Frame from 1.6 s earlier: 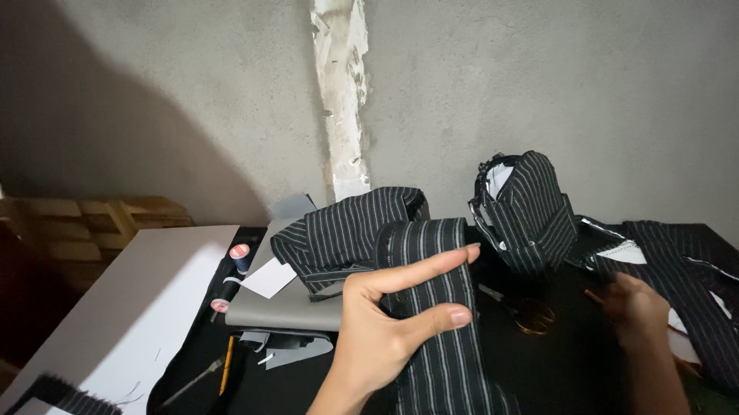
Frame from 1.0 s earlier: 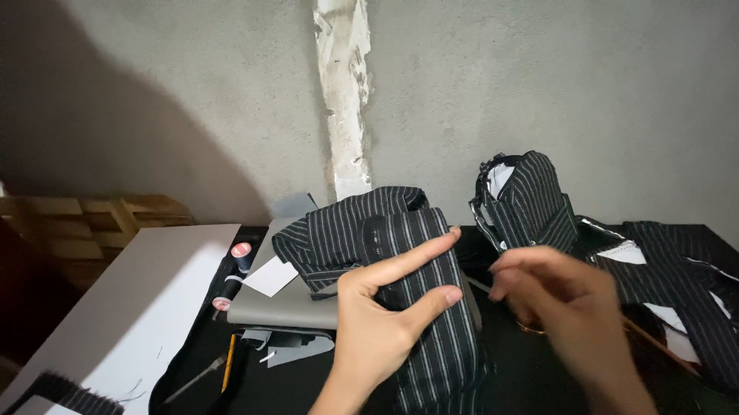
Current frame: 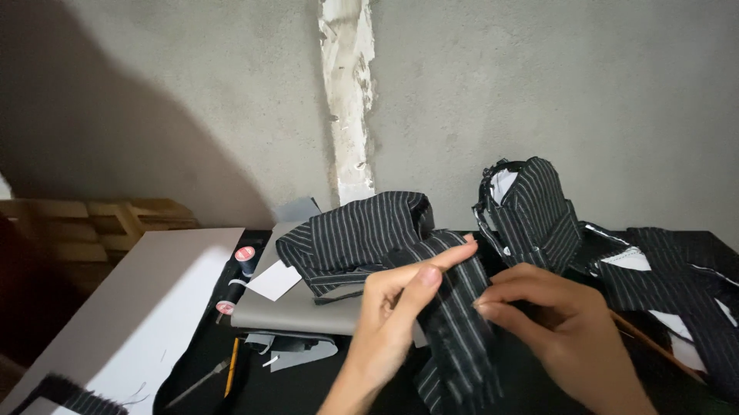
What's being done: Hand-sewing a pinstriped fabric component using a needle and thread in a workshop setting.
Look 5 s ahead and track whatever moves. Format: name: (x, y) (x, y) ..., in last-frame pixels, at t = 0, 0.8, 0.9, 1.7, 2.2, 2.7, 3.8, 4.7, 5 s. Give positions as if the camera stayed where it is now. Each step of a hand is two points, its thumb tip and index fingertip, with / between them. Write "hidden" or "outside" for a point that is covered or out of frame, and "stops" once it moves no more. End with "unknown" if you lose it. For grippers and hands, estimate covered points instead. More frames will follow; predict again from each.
pinstriped fabric strip: (453, 317) (430, 315) (427, 315) (427, 316) (436, 323) (438, 324) stops
sewing needle with thread: (475, 304) (455, 334) (454, 339) (468, 310) (475, 295) (478, 296) (477, 290) (480, 302) (480, 303)
left hand: (440, 268)/(472, 246) (463, 289)/(462, 253) (464, 289)/(460, 253) (464, 291)/(461, 259) (477, 306)/(475, 272) (480, 310)/(477, 276) (480, 312)/(476, 273) (481, 319)/(480, 278) (480, 319)/(480, 278)
right hand: (481, 311)/(475, 306) (458, 336)/(463, 353) (457, 339)/(463, 354) (476, 329)/(471, 339) (480, 299)/(470, 302) (483, 297)/(476, 308) (478, 295)/(475, 295) (487, 302)/(480, 309) (487, 303)/(481, 312)

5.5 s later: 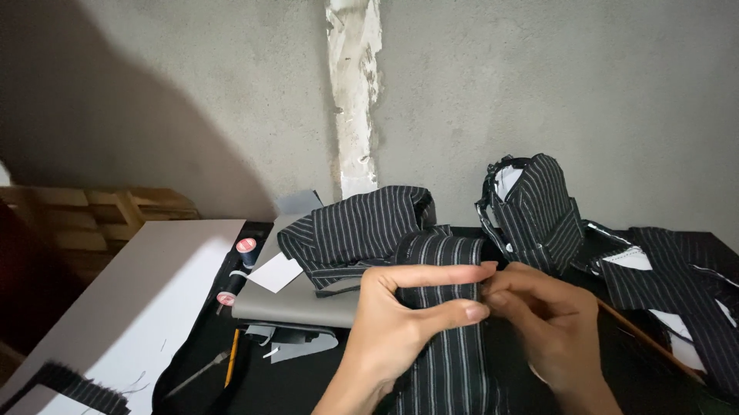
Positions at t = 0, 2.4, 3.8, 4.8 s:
pinstriped fabric strip: (447, 323) (404, 292) (430, 309) (435, 312)
sewing needle with thread: (484, 294) hidden (462, 283) (471, 300)
left hand: (490, 310)/(489, 273) (423, 263)/(416, 217) (464, 285)/(467, 252) (468, 291)/(476, 256)
right hand: (490, 297)/(483, 301) (635, 237)/(598, 274) (472, 297)/(481, 331) (470, 315)/(473, 316)

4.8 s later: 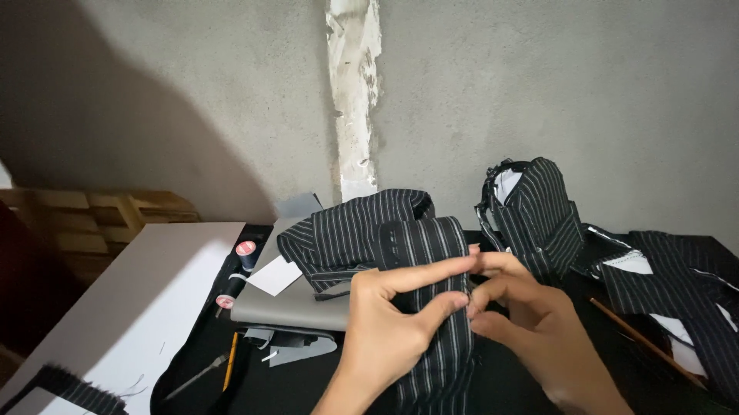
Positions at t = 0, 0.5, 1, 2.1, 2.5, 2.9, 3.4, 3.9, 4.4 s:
pinstriped fabric strip: (433, 314) (444, 320) (438, 317) (424, 311) (410, 308) (436, 306) (407, 307) (412, 310) (415, 311)
sewing needle with thread: (469, 302) hidden hidden (541, 248) hidden hidden hidden hidden hidden
left hand: (465, 292)/(473, 258) (480, 311)/(489, 278) (474, 305)/(477, 263) (451, 282)/(456, 248) (435, 264)/(433, 227) (458, 268)/(459, 237) (434, 261)/(429, 231) (434, 261)/(432, 235) (440, 265)/(438, 237)
right hand: (468, 317)/(471, 318) (499, 288)/(467, 281) (599, 239)/(606, 245) (562, 243)/(562, 230) (438, 305)/(443, 303) (469, 282)/(455, 288) (428, 303)/(469, 333) (430, 308)/(477, 331) (433, 311)/(476, 332)

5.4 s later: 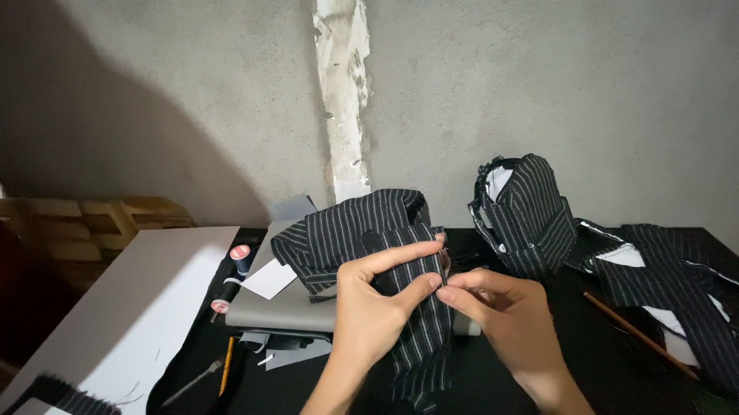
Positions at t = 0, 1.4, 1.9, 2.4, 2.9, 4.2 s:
pinstriped fabric strip: (418, 314) (420, 319) (422, 317) (429, 318) (437, 319) (441, 320)
sewing needle with thread: (446, 280) (450, 271) (531, 240) hidden hidden (479, 289)
left hand: (440, 274)/(443, 244) (449, 275)/(445, 247) (454, 283)/(453, 245) (463, 293)/(457, 243) (473, 297)/(470, 248) (481, 313)/(478, 264)
right hand: (443, 293)/(440, 288) (466, 277)/(453, 268) (536, 238)/(527, 232) (570, 347)/(579, 354) (557, 279)/(543, 279) (486, 290)/(475, 291)

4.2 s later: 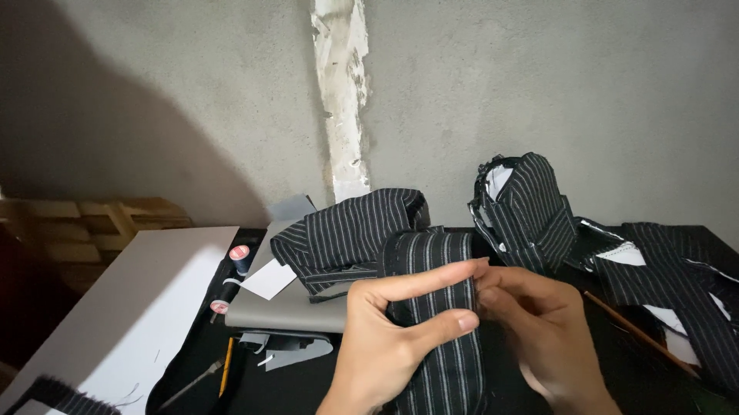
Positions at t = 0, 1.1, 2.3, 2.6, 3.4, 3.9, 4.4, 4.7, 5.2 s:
pinstriped fabric strip: (439, 323) (442, 321) (439, 322) (439, 321) (433, 318) (396, 312) (384, 299) (412, 307) (424, 312)
sewing needle with thread: (477, 290) (475, 282) (473, 281) (468, 278) (452, 279) hidden hidden hidden (461, 286)
left hand: (478, 315)/(476, 266) (478, 312)/(475, 260) (472, 305)/(470, 261) (471, 304)/(465, 254) (465, 293)/(467, 255) (419, 266)/(413, 230) (406, 257)/(399, 219) (442, 275)/(438, 232) (459, 287)/(458, 243)
right hand: (484, 291)/(473, 292) (475, 286)/(469, 295) (472, 283)/(470, 302) (469, 283)/(460, 274) (466, 276)/(461, 276) outside/(717, 269) unknown

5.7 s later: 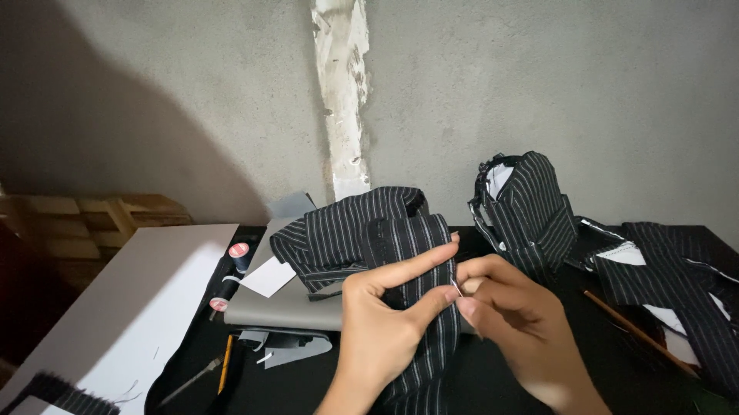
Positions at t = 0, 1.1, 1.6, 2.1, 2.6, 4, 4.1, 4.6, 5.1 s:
pinstriped fabric strip: (420, 311) (437, 299) (432, 314) (442, 318) (433, 317) (430, 316) (436, 317) (435, 323) (431, 322)
sewing needle with thread: (458, 288) hidden (466, 296) hidden hidden hidden hidden (482, 292) (469, 282)
left hand: (457, 287)/(456, 245) (465, 294)/(483, 272) (469, 294)/(469, 251) (484, 310)/(485, 265) (474, 303)/(471, 253) (471, 298)/(465, 246) (474, 299)/(468, 246) (470, 295)/(471, 265) (468, 291)/(470, 265)
right hand: (464, 300)/(472, 332) (474, 279)/(472, 313) (463, 306)/(479, 315) (484, 276)/(460, 268) (668, 216)/(670, 217) (595, 240)/(590, 219) (550, 251)/(539, 255) (494, 291)/(483, 300) (484, 286)/(466, 286)

